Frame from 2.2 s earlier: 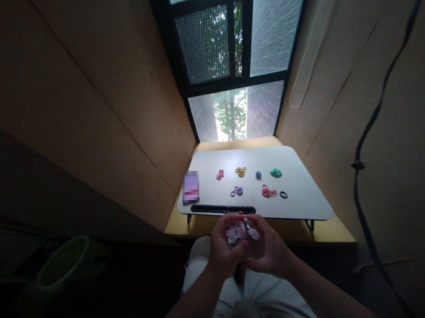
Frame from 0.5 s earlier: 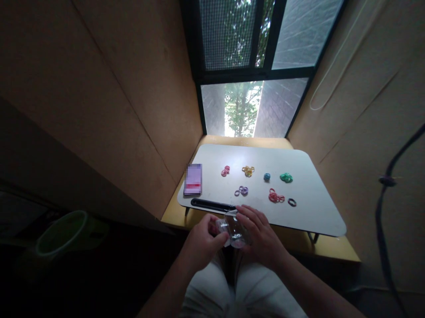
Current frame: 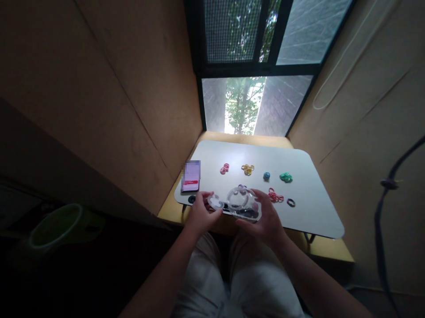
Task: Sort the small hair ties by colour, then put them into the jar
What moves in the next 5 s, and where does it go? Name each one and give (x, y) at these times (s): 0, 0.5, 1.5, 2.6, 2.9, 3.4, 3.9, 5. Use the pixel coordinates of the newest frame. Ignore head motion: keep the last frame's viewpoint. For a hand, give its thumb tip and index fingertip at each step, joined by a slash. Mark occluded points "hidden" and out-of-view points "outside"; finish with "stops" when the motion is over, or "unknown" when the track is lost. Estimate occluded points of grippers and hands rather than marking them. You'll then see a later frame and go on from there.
clear plastic jar: (244, 204) (227, 191) (207, 210) (211, 204) (221, 210) (225, 214) (225, 219) (222, 230)
pink hair ties: (224, 169) (224, 169) (221, 168) hidden hidden (222, 204) (233, 222) (224, 232)
left hand: (220, 210)/(211, 195) (232, 213)/(212, 181) (216, 222)/(200, 196) (221, 215)/(203, 191) (233, 220)/(212, 193) (239, 227)/(218, 195) (238, 232)/(213, 196) (230, 248)/(213, 212)
right hand: (237, 219)/(251, 190) (224, 197)/(234, 179) (216, 170)/(220, 166) (212, 148)/(219, 164) (208, 175)/(220, 187) (212, 180)/(221, 197) (208, 189)/(221, 204) (234, 197)/(239, 181)

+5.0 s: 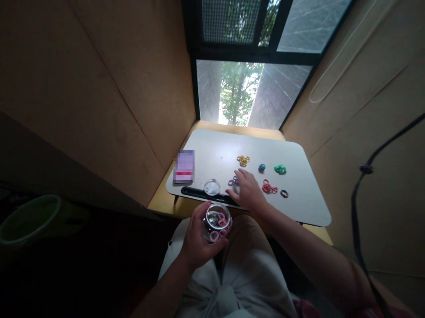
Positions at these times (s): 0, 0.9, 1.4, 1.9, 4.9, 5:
purple hair ties: (234, 182) (242, 177) (248, 173) (230, 209) hidden hidden
red hair ties: (269, 187) (269, 187) (269, 187) (269, 187) (255, 190) (256, 190)
right hand: (229, 189)/(235, 172) (229, 175)/(234, 182) (256, 148)/(249, 167) (221, 187)/(232, 201) (253, 189)/(259, 191) (253, 189)/(260, 192)

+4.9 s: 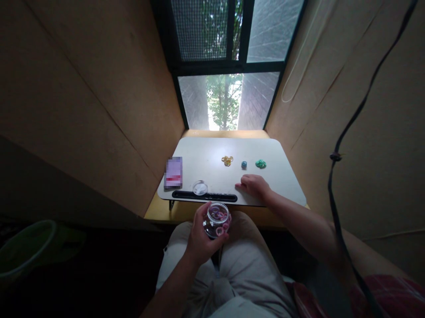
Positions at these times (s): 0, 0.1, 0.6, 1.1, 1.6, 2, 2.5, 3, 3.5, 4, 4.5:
clear plastic jar: hidden hidden (217, 220) (218, 220) (218, 221) (217, 222) (217, 222) (223, 223) (231, 222) stops
red hair ties: (242, 185) (242, 185) (243, 185) (244, 179) (245, 173) (246, 168) (247, 182) (224, 208) (229, 218) (234, 212) (232, 215)
right hand: (238, 184)/(244, 186) (238, 184)/(245, 186) (237, 183)/(245, 186) (238, 182)/(245, 186) (239, 178)/(244, 181) (242, 169)/(245, 171) (245, 185)/(245, 185) (225, 208)/(222, 211) (213, 178)/(217, 190) (222, 169)/(221, 184) (224, 170)/(224, 184)

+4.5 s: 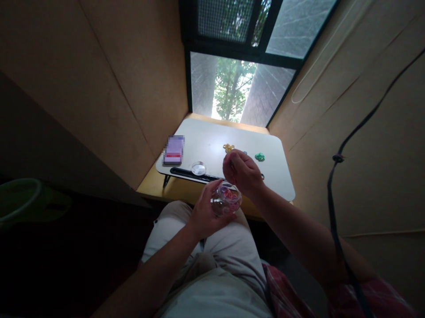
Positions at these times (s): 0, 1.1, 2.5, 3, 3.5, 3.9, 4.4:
right hand: (232, 149)/(228, 163) (230, 172)/(231, 173) (229, 188)/(225, 193) (226, 184)/(222, 191) (232, 164)/(227, 170) (230, 172)/(221, 173) (227, 188)/(224, 190)

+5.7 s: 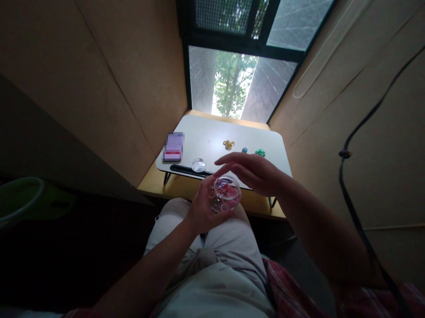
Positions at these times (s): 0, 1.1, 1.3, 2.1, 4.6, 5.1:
clear plastic jar: (224, 195) (220, 195) (220, 195) (215, 194) (207, 192) (214, 195)
red hair ties: (228, 189) (224, 191) (224, 191) (219, 191) (211, 189) (217, 191)
black hair ties: hidden (258, 170) (260, 168) (233, 170) hidden hidden
left hand: (233, 213)/(218, 175) (229, 212)/(215, 178) (228, 211)/(215, 178) (223, 210)/(210, 177) (214, 206)/(201, 178) (220, 206)/(208, 179)
right hand: (229, 168)/(218, 167) (259, 169)/(259, 171) (261, 169)/(261, 171) (232, 174)/(238, 177) (218, 150)/(223, 157) (241, 132)/(235, 150)

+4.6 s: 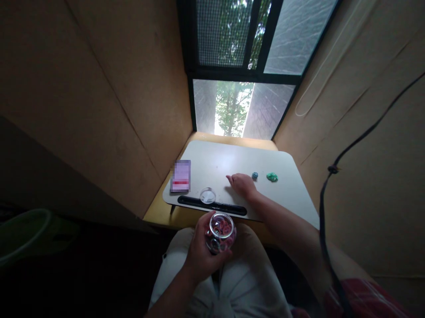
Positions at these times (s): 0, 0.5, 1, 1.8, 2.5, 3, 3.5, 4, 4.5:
clear plastic jar: (220, 233) (228, 235) (235, 228) (233, 232) (232, 231) (231, 230) (232, 232) (234, 238) (234, 238)
red hair ties: (224, 229) (231, 229) (239, 228) (237, 230) hidden hidden hidden hidden hidden
yellow hair ties: hidden hidden hidden (240, 221) (239, 227) (242, 224) (237, 231) (235, 239) (237, 236)
left hand: (229, 252)/(212, 214) (236, 250)/(220, 215) (245, 244)/(225, 208) (245, 251)/(223, 209) (243, 250)/(221, 209) (242, 251)/(220, 208) (243, 254)/(221, 210) (246, 259)/(223, 213) (245, 261)/(224, 215)
right hand: (227, 177)/(232, 183) (251, 160)/(246, 178) (228, 190)/(237, 206) (238, 180)/(235, 206) (235, 185)/(236, 210) (239, 181)/(238, 207) (225, 191)/(234, 212) (218, 207)/(235, 219) (230, 202)/(232, 223)

